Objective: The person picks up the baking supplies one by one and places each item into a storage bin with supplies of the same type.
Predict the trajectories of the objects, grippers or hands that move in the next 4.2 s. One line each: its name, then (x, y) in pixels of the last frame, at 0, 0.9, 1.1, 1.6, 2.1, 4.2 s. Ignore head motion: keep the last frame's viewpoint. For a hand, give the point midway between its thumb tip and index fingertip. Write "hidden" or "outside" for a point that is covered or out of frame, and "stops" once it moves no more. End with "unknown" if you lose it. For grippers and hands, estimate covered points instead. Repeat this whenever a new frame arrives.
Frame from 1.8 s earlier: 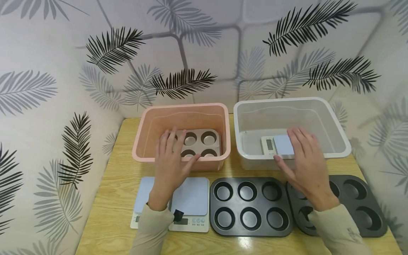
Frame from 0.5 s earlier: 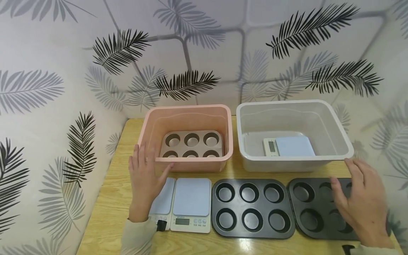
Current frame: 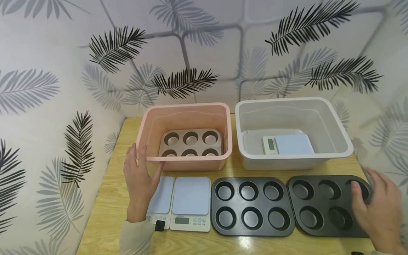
right hand: (350, 170) (361, 186) (361, 188) (361, 190) (358, 193) (368, 186)

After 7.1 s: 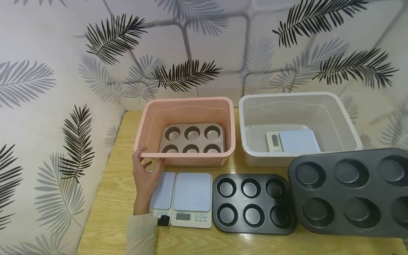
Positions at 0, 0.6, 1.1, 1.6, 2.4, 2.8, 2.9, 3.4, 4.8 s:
dark gray six-cup muffin pan: hidden (330, 171) (309, 153) (285, 140) (261, 121) (241, 117) (236, 117) (214, 121) (185, 125)

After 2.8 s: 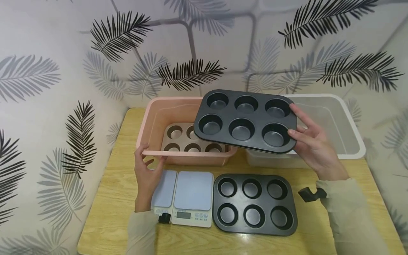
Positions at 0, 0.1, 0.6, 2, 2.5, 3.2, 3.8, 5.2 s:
dark gray six-cup muffin pan: (244, 117) (240, 117) (218, 121) (188, 124) (188, 131) (194, 140) stops
right hand: (284, 119) (279, 118) (254, 117) (216, 113) (209, 123) (210, 122) (217, 123) (250, 136)

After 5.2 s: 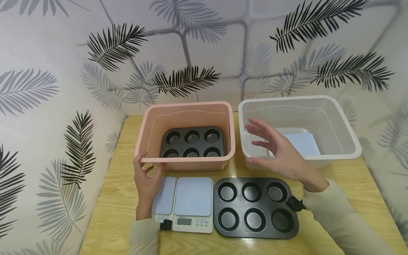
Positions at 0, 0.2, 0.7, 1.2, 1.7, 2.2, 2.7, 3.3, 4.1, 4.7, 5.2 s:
right hand: (246, 139) (252, 145) (272, 155) (279, 172) (275, 183) (278, 178) (276, 178) (276, 180) (279, 180) (280, 180) (285, 179)

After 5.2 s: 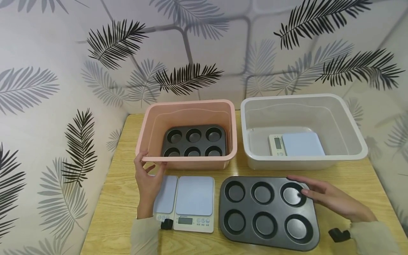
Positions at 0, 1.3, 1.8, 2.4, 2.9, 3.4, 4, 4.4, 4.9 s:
dark gray six-cup muffin pan: (265, 209) (270, 190) (261, 170) (244, 135) (233, 125) (213, 125) (195, 116) (190, 118) (183, 125)
right hand: (288, 179) (300, 157) (296, 142) (282, 117) (269, 104) (243, 101) (226, 96) (219, 97) (208, 102)

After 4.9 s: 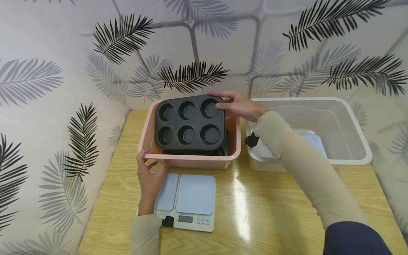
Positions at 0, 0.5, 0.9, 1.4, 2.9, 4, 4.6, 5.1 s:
dark gray six-cup muffin pan: (187, 123) (190, 132) (196, 142) stops
left hand: (164, 152) (164, 152) (164, 153) (164, 152) (161, 168) (157, 181) (156, 185) (157, 186)
right hand: (213, 101) (208, 111) (209, 108) (215, 110) (281, 114) (329, 123) (342, 127) (356, 129)

